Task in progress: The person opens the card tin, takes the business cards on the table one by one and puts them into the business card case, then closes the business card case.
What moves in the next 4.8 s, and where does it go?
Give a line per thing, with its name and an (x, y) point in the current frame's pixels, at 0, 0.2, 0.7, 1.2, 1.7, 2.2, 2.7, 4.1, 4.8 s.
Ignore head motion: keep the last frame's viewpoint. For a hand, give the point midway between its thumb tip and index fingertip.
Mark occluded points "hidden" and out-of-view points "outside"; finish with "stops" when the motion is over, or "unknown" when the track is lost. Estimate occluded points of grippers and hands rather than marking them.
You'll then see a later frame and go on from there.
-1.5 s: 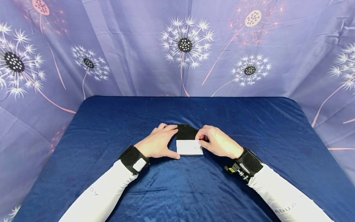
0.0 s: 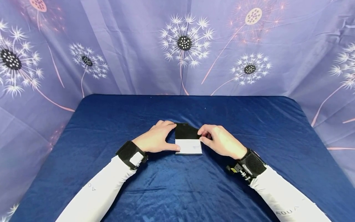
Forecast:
left hand: (180, 136) (180, 132) (179, 124) (178, 124) (179, 124) (179, 124) (179, 126) (179, 142) (180, 145)

